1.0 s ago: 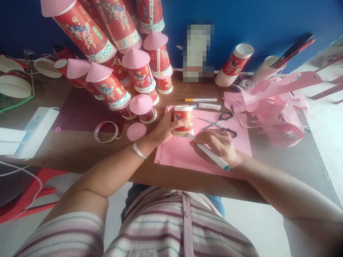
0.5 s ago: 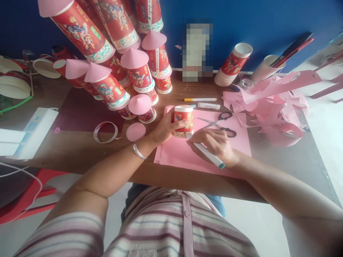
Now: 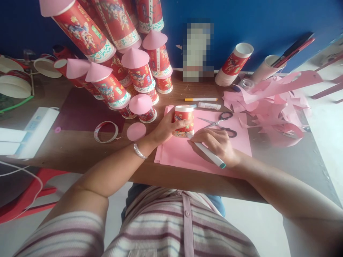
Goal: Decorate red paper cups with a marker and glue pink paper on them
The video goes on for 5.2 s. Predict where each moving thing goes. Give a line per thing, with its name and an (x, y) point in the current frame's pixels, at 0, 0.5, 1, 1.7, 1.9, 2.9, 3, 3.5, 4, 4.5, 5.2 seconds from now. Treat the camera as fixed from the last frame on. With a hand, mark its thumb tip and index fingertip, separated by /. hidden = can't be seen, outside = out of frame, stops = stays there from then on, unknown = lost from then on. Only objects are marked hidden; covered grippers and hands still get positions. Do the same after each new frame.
left hand: (191, 121)/(189, 113) (191, 121)/(189, 114) (192, 121)/(189, 114) (191, 122)/(189, 113) (191, 122)/(189, 114) (189, 118)/(188, 116) (189, 119)/(189, 114) (189, 120)/(188, 113) (190, 120)/(189, 112) (189, 118)/(188, 115) (180, 111)/(184, 108)

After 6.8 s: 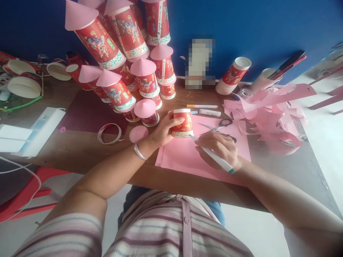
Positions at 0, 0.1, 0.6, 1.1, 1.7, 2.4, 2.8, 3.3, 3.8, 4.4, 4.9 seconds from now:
left hand: (186, 118)/(189, 117) (186, 118)/(189, 118) (187, 120)/(189, 118) (188, 120)/(188, 120) (191, 123)/(189, 118) stops

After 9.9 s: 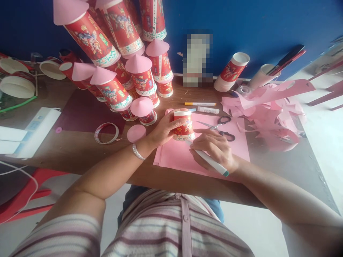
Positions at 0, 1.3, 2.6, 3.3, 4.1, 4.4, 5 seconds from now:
right hand: (191, 146)/(192, 153) (194, 140)/(191, 145) (194, 139)/(191, 144) (194, 140)/(191, 145) (194, 139)/(191, 144) (194, 139)/(190, 144) (192, 141)/(187, 144)

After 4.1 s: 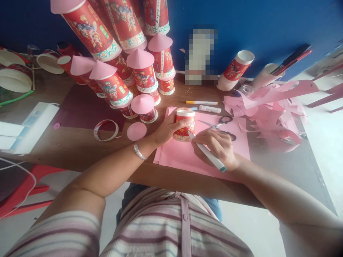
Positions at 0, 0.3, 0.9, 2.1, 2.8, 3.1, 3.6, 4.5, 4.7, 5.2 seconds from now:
white marker with teal end: (208, 154) (208, 154) (206, 154) (211, 155) (208, 159) (204, 161) (212, 154) (208, 152) stops
left hand: (190, 119)/(190, 113) (191, 120)/(191, 113) (192, 120)/(190, 113) (190, 119)/(189, 113) (185, 114)/(188, 109) (190, 118)/(188, 109) stops
right hand: (196, 138)/(193, 143) (195, 138)/(192, 143) (194, 140)/(189, 143) (197, 140)/(195, 146) (192, 147)/(192, 154) (189, 151)/(188, 157) (196, 138)/(194, 143) (195, 138)/(191, 139) stops

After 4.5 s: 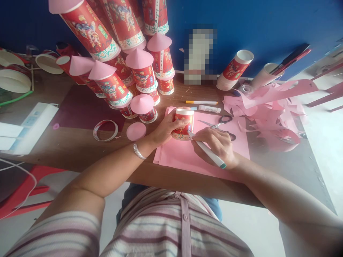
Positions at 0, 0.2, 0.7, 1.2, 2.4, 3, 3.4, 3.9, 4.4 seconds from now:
white marker with teal end: (208, 151) (208, 151) (208, 149) (208, 152) (206, 151) (208, 154) (209, 154) (208, 158) (208, 157)
right hand: (195, 138)/(190, 139) (195, 138)/(191, 140) (196, 137)/(192, 139) (195, 137)/(194, 142) (194, 138)/(191, 141) (195, 139)/(190, 144) (196, 139)/(192, 144) (193, 145)/(191, 152) (193, 144)/(191, 149)

